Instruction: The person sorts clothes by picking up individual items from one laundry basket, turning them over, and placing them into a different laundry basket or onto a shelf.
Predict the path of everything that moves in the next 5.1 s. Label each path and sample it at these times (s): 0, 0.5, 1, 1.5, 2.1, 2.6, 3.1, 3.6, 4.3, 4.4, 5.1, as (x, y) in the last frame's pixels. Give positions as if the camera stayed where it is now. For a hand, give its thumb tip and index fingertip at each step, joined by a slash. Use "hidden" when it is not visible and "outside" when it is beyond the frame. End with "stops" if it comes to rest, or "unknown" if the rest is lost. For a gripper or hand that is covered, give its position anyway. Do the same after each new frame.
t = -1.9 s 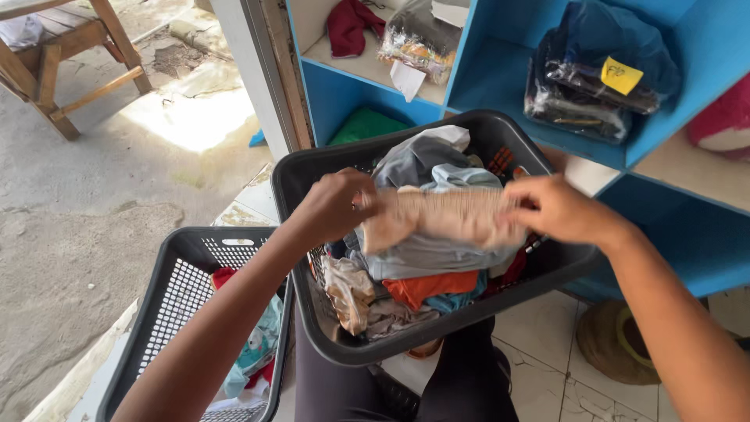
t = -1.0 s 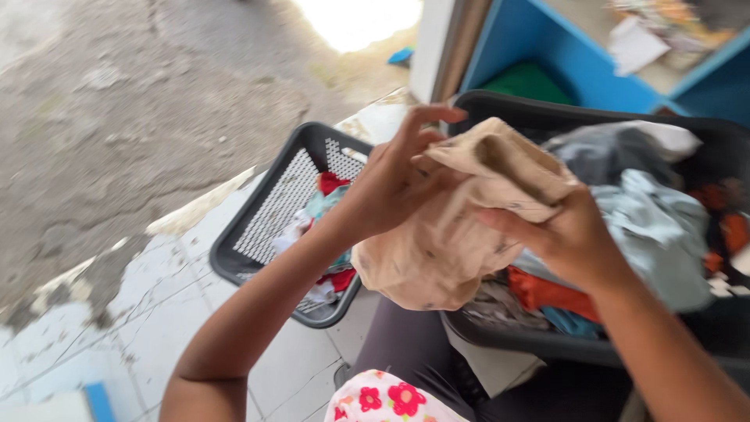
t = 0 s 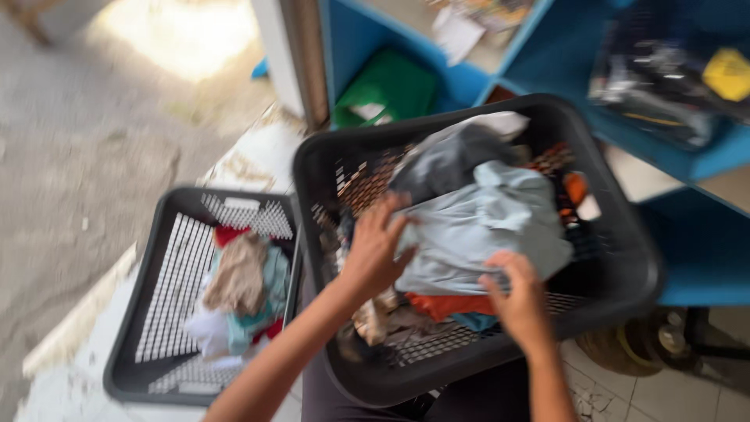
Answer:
light blue garment: (480, 232) (487, 217) (440, 217) (502, 212) (515, 200) (548, 212) (474, 222) (507, 254) (501, 252) (500, 254) (466, 262)
left hand: (417, 250)/(416, 220) (453, 230)/(449, 216) (399, 180)/(421, 185) (492, 220)/(485, 152) (439, 179)/(451, 173) (433, 175)/(450, 141) (462, 187)/(475, 183) (439, 233)/(452, 200) (480, 241)/(480, 232) (483, 230)/(482, 226) (474, 233)/(468, 226)
right hand: (482, 278)/(490, 265) (481, 279)/(484, 271) (474, 275)/(493, 231) (517, 192)/(508, 185) (536, 214)/(590, 170) (647, 184)/(643, 170) (481, 237)/(515, 192) (593, 236)/(580, 212) (568, 226)/(590, 213) (573, 237)/(596, 227) (464, 269)/(462, 253)

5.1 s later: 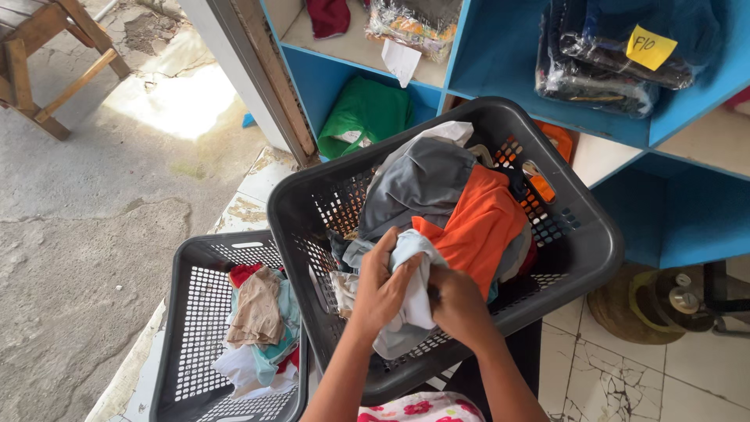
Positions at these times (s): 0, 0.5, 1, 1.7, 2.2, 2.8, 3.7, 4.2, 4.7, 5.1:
light blue garment: (412, 287) (445, 256) (406, 253) (435, 264) (422, 274) (430, 276) (417, 261) (427, 265) (479, 235) (428, 255)
left hand: (417, 258)/(412, 252) (446, 262)/(426, 246) (351, 227)/(366, 219) (421, 250)/(416, 261) (382, 234)/(398, 239) (413, 265)/(407, 261) (421, 273)/(407, 224) (438, 300)/(433, 238) (400, 248)/(391, 226) (439, 252)/(446, 264)
right hand: (420, 290)/(416, 275) (468, 232)/(463, 233) (456, 259)/(459, 244) (461, 250)/(447, 252) (453, 263)/(459, 238) (477, 232)/(455, 236) (442, 256)/(441, 246) (450, 267)/(444, 260) (625, 217)/(623, 220) (463, 258)/(470, 246)

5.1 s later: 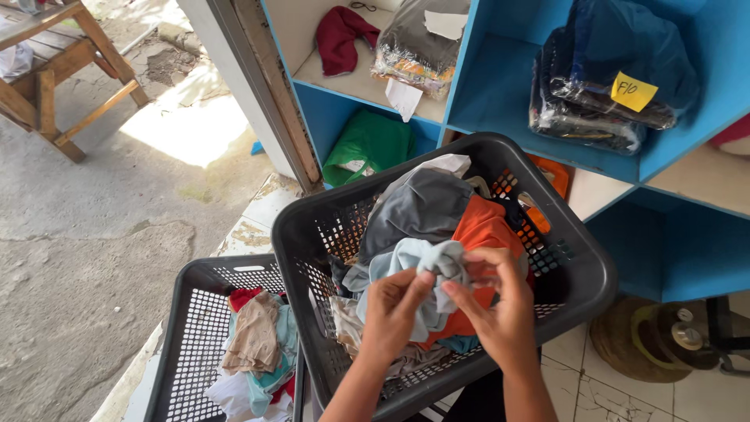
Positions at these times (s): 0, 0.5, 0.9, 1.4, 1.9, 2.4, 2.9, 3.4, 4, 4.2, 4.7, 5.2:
light blue garment: (422, 279) (422, 288) (419, 293) (452, 286) (474, 270) (430, 295) (437, 262) (397, 289) (446, 293) (418, 302) (401, 289) (413, 287)
left hand: (433, 276)/(440, 288) (419, 278)/(419, 295) (425, 276)/(445, 286) (448, 313)/(434, 258) (354, 284)/(353, 257) (389, 294)/(384, 259) (329, 262)/(342, 244) (349, 268)/(368, 251) (397, 293)/(404, 283) (389, 272)/(399, 270) (374, 271)/(375, 249) (399, 307)/(387, 272)
right hand: (454, 282)/(462, 271) (462, 295)/(468, 278) (466, 290)/(475, 274) (499, 286)/(501, 280) (689, 240)/(725, 230) (452, 278)/(452, 262) (572, 252)/(571, 234) (441, 289)/(428, 258) (472, 248)/(486, 209) (452, 264)/(476, 224) (438, 276)/(449, 275) (401, 316)/(404, 308)

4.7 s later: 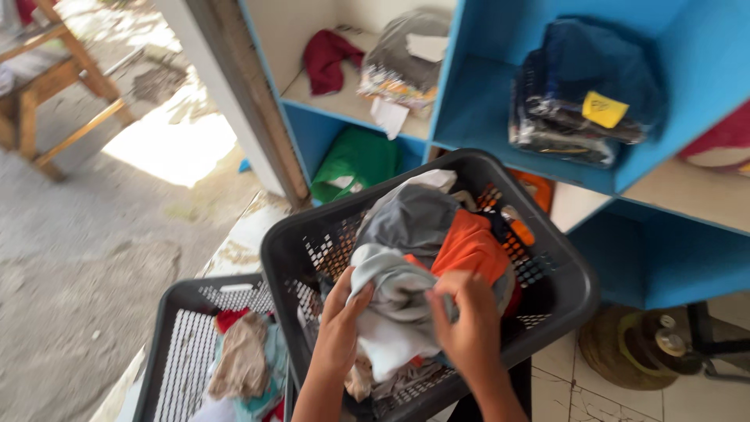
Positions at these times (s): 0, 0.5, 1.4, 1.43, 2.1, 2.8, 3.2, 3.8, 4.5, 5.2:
light blue garment: (393, 305) (405, 303) (435, 269) (435, 273) (451, 326) (439, 316) (440, 315) (424, 303) (421, 303) (431, 297)
left hand: (365, 288)/(367, 266) (391, 324)/(378, 289) (359, 293)/(356, 227) (354, 291)/(352, 227) (461, 275)/(440, 269) (417, 245)/(432, 255) (448, 284)/(411, 289) (369, 250)/(393, 253) (373, 247)/(395, 245) (399, 244)/(422, 244)
right hand: (429, 291)/(439, 290) (394, 333)/(397, 325) (553, 217)/(560, 222) (557, 218)/(563, 224) (473, 260)/(482, 252) (452, 278)/(452, 256) (452, 260)/(448, 267) (441, 290)/(444, 295) (451, 273)/(457, 271) (478, 266)/(471, 249)

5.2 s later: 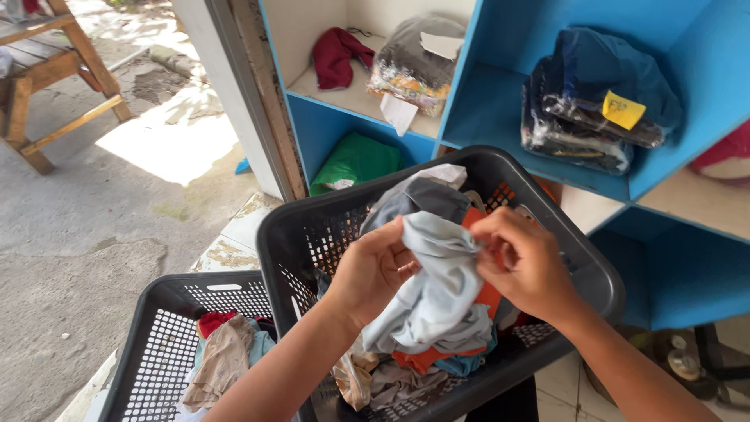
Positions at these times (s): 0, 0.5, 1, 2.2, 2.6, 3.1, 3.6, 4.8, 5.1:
light blue garment: (431, 284) (439, 266) (461, 257) (397, 248) (451, 319) (403, 260) (438, 265) (428, 241) (412, 255)
left hand: (402, 228)/(425, 230) (459, 281)/(438, 224) (410, 269)/(409, 251) (358, 242)/(331, 194) (447, 288)/(435, 228) (333, 193)/(338, 178) (368, 199)/(379, 202) (387, 224)/(399, 228) (390, 236)/(408, 243)
right hand: (479, 256)/(473, 239) (478, 241)/(481, 239) (678, 140)/(708, 125) (493, 190)/(490, 181) (436, 265)/(440, 259) (481, 230)/(478, 213) (483, 199)/(490, 185) (492, 292)/(502, 282) (460, 280)/(471, 236)

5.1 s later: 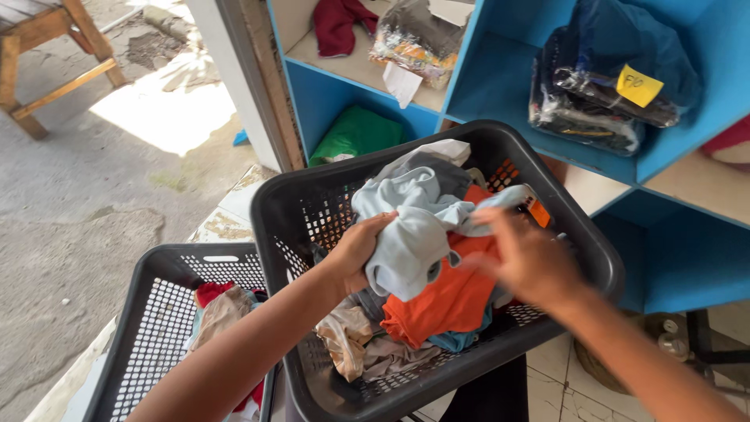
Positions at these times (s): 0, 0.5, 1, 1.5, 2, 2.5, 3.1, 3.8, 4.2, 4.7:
light blue garment: (416, 232) (443, 230) (420, 241) (466, 212) (455, 254) (482, 230) (451, 313) (441, 204) (437, 222) (436, 235)
left hand: (394, 212)/(413, 220) (414, 246)/(427, 199) (333, 191)/(350, 178) (335, 209)/(331, 186) (395, 242)/(414, 227) (395, 224)/(403, 199) (444, 270)/(438, 230) (411, 184)/(406, 172) (419, 220)/(413, 205) (400, 236)/(408, 218)
right hand: (465, 260)/(479, 215) (465, 220)/(452, 197) (493, 232)/(497, 205) (658, 167)/(649, 165) (519, 291)/(513, 224) (598, 171)/(582, 173) (456, 278)/(457, 250) (447, 193)/(470, 140) (435, 215)/(438, 200) (440, 236)/(444, 219)

